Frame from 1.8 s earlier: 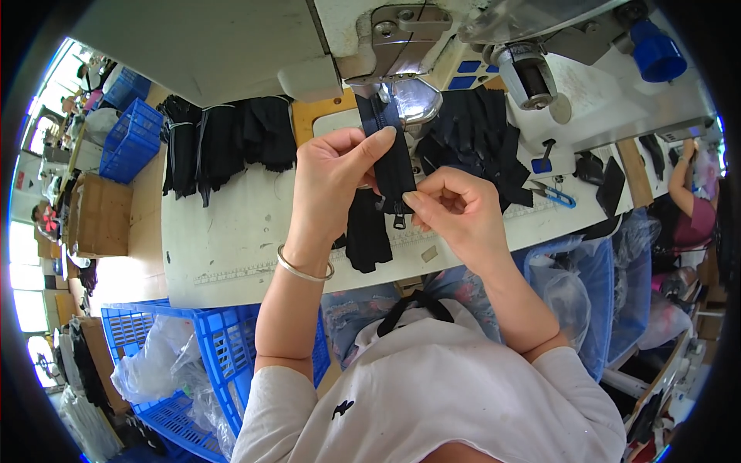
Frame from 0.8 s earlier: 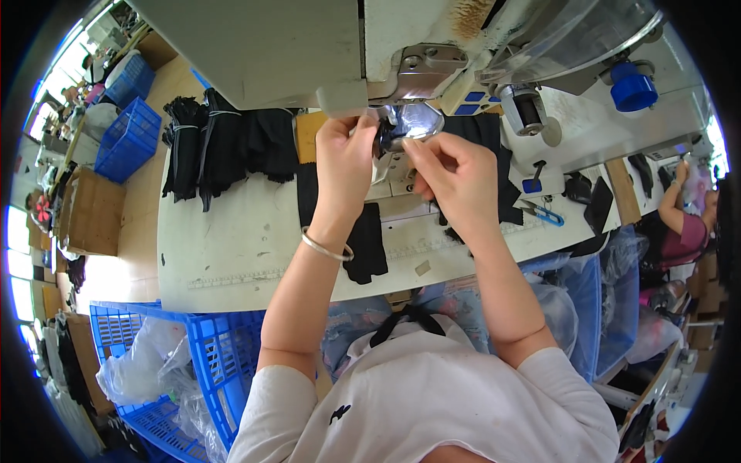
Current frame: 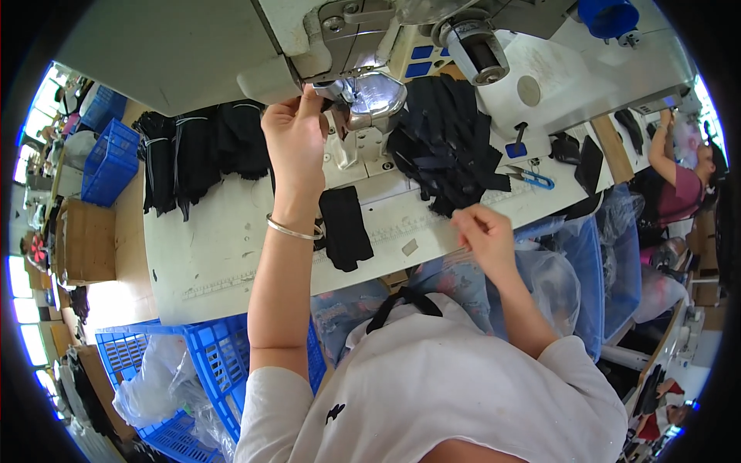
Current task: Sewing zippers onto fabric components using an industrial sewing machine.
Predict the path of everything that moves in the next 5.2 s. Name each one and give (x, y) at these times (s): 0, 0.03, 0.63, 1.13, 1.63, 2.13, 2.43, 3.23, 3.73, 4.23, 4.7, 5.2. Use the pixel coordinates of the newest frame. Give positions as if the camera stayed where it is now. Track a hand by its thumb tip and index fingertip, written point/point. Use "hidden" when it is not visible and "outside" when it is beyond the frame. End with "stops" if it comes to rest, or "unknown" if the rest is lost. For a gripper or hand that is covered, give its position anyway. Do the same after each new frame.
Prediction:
black zipper with fabric backing: (328, 102) (322, 100) (288, 191) (280, 205) stops
black zipper: hidden hidden (461, 151) (533, 129) (338, 241) (382, 215) (310, 208) (322, 216) (320, 211) (321, 175) (342, 150) (345, 136)
black fabric strip: hidden hidden hidden hidden hidden (350, 219) (337, 194) hidden hidden hidden hidden hidden
left hand: (307, 83)/(319, 101) (300, 84)/(309, 102) (320, 218)/(308, 210) (452, 193)/(461, 166) (362, 223)/(344, 239) (347, 227)/(346, 234) (347, 230)/(358, 238) (369, 231)/(369, 245) (368, 229)/(369, 237) (355, 177)/(363, 198) (361, 130)/(364, 150) (360, 129)/(359, 163)
right hand: (458, 214)/(455, 223) (465, 207)/(462, 213) (497, 146)/(494, 132) (545, 136)/(534, 130) (407, 279)/(407, 276) (431, 249)/(430, 245) (379, 245)/(381, 238) (380, 245)/(382, 253) (379, 244)/(378, 251) (390, 228)/(386, 226) (386, 196)/(382, 196) (381, 179)/(381, 181)

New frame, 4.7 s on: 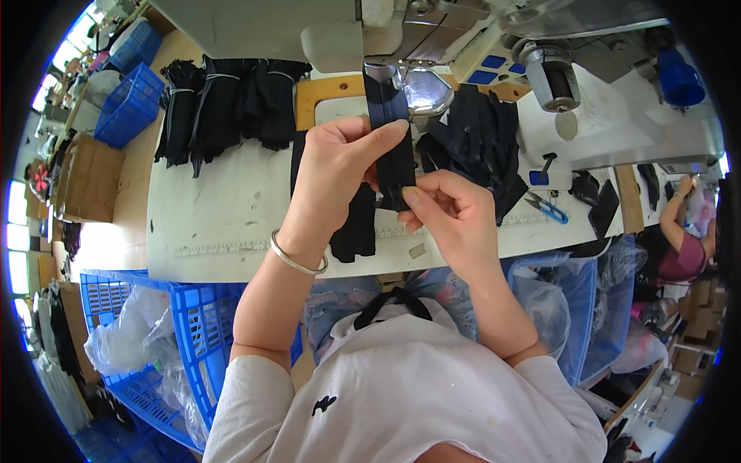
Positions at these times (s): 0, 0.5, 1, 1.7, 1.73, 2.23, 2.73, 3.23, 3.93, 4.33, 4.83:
black zipper: (390, 139) (394, 128) (390, 111) (380, 100) (378, 100) (310, 161) (307, 176) stops
black zipper: hidden hidden hidden hidden hidden hidden (529, 120) (555, 148) (397, 206) (410, 200) (355, 178)
black fabric strip: hidden hidden hidden hidden hidden hidden hidden hidden (360, 214) (359, 210) (350, 197)
left hand: (398, 124)/(397, 145) (398, 123)/(390, 157) (386, 118)/(376, 151) (367, 71)/(373, 78) (365, 71)/(371, 78) (312, 164)/(303, 187) (345, 200)/(337, 192) (468, 200)/(492, 173) (362, 215)/(342, 223) (358, 222)/(346, 216) (353, 211)/(362, 212)
right hand: (408, 196)/(404, 195) (408, 178)/(406, 180) (404, 159)/(403, 174) (429, 223)/(426, 230) (438, 229)/(433, 235) (465, 138)/(478, 122) (526, 121)/(534, 97) (545, 176)/(554, 149) (423, 265)/(416, 252) (429, 238)/(428, 236) (388, 232)/(387, 227)

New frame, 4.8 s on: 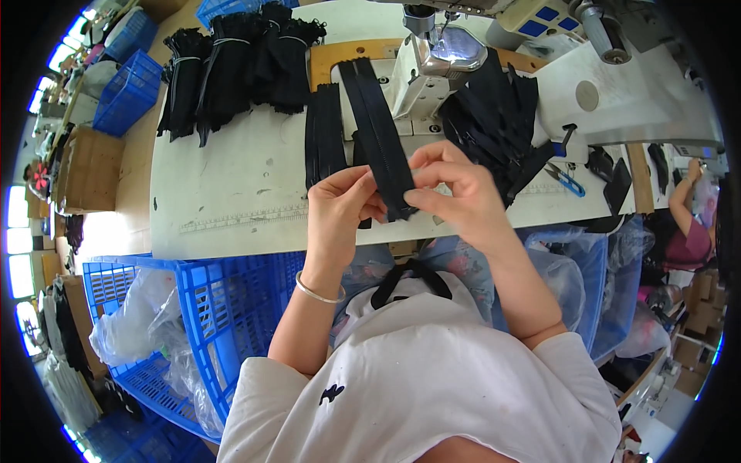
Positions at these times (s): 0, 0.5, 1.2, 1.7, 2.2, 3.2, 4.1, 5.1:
black zipper: (377, 137) (390, 149) (386, 143) (408, 102) (422, 98) (422, 74) (362, 39) (317, 143)
left hand: (375, 172)/(384, 173) (390, 171)/(394, 190) (405, 168)/(399, 184) (411, 100)/(414, 125) (416, 70)/(416, 100) (411, 65)/(400, 105) (343, 20)/(355, 35) (328, 160)/(312, 161)
right hand: (415, 192)/(413, 187) (415, 200)/(416, 201) (417, 195)/(414, 203) (435, 174)/(433, 179) (435, 149)/(431, 158) (437, 108)/(433, 125) (524, 186)/(518, 182) (535, 142)/(539, 114)

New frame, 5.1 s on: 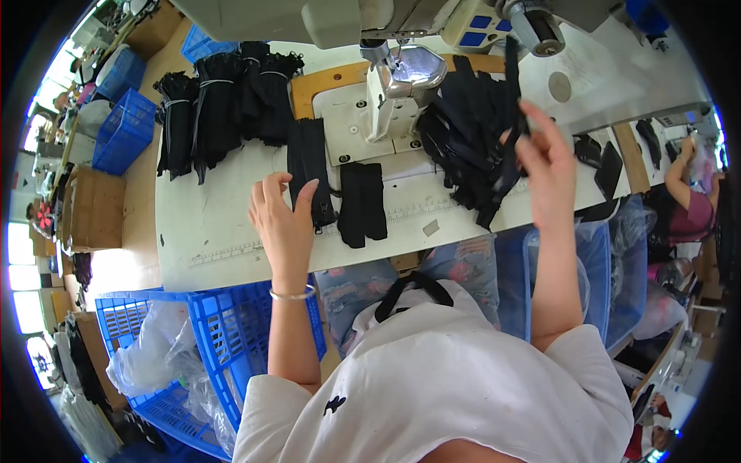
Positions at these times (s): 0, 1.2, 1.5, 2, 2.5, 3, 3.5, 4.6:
black zipper: (513, 116) (452, 179) (410, 193) (367, 169) (368, 166) (373, 127) (398, 115) (388, 82)
black fabric strip: hidden (353, 180) (367, 190) hidden hidden hidden hidden hidden
left hand: (319, 186)/(304, 189) (379, 208)/(363, 206) (365, 200)/(369, 201) (387, 202)/(392, 208) (396, 200)/(397, 208) (386, 130)/(388, 153) (392, 89)/(391, 112) (372, 67)/(376, 90)
right hand: (514, 143)/(516, 114) (464, 235)/(464, 222) (431, 229)/(432, 221) (403, 218)/(408, 220) (406, 214)/(407, 222) (418, 195)/(418, 202) (415, 166)/(416, 177) (404, 102)/(406, 118)

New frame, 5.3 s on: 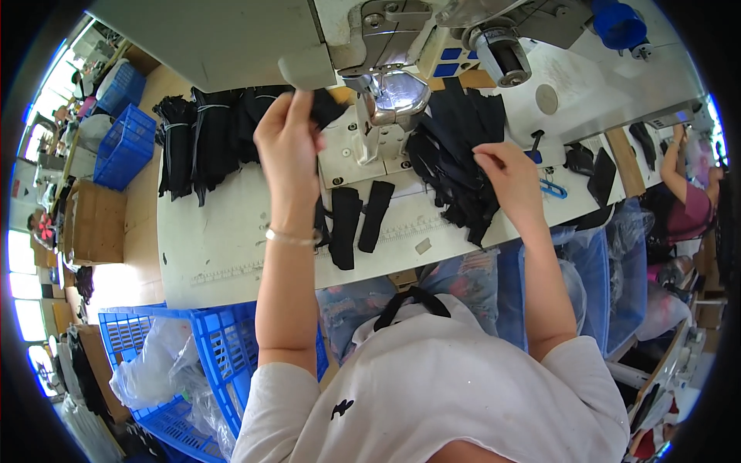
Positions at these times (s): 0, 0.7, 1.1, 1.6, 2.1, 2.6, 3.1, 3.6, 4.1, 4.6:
black zipper: (324, 110) (301, 196) stops
black zipper: hidden hidden (535, 100) (522, 114) (450, 199) (428, 207) (409, 203) (404, 194) (391, 196) (363, 179)
black fabric strip: hidden hidden hidden hidden (345, 225) (346, 198) (341, 201) (341, 199) (366, 194) (352, 168)
black fabric strip: (375, 215) (375, 215) (375, 215) (375, 215) (375, 215) (381, 205) (390, 217) stops
left hand: (305, 93)/(313, 117) (375, 203)/(366, 191) (481, 205)/(479, 170) (475, 171)/(481, 153) (436, 204)/(428, 208) (376, 222)/(366, 220) (368, 209)/(360, 217) (370, 210)/(359, 222) (371, 210)/(376, 216) (387, 218)/(389, 225)
right hand: (481, 156)/(481, 155) (473, 139)/(474, 137) (549, 105)/(543, 100) (533, 108)/(530, 82) (451, 252)/(444, 247) (448, 251)/(445, 242) (433, 232)/(435, 229) (420, 219)/(421, 216) (405, 221)/(406, 216) (401, 232)/(406, 230)

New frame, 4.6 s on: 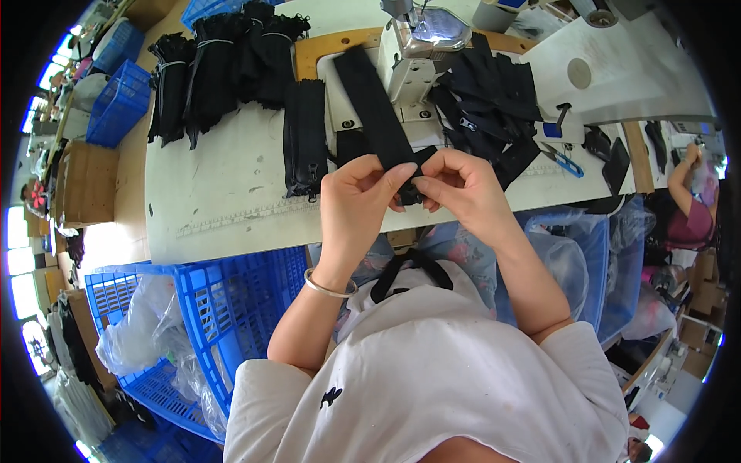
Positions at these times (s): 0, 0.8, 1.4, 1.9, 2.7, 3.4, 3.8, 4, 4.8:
black zipper: (380, 122) (376, 120) (385, 84) (399, 88) (399, 82) (390, 48) (357, 34) (311, 112) (307, 138)
left hand: (403, 167)/(403, 176) (404, 139)/(397, 166) (395, 74)/(402, 97) (408, 53)/(408, 74) (409, 105)/(409, 119) (382, 22)/(379, 28) (346, 18)/(347, 27) (307, 106)/(307, 122) (457, 202)/(445, 216)
right hand: (418, 184)/(423, 183) (420, 175)/(421, 181) (427, 152)/(429, 156) (423, 137)/(421, 141) (424, 128)/(423, 141) (433, 117)/(430, 131) (498, 110)/(496, 108) (490, 104)/(495, 98) (462, 242)/(459, 226)

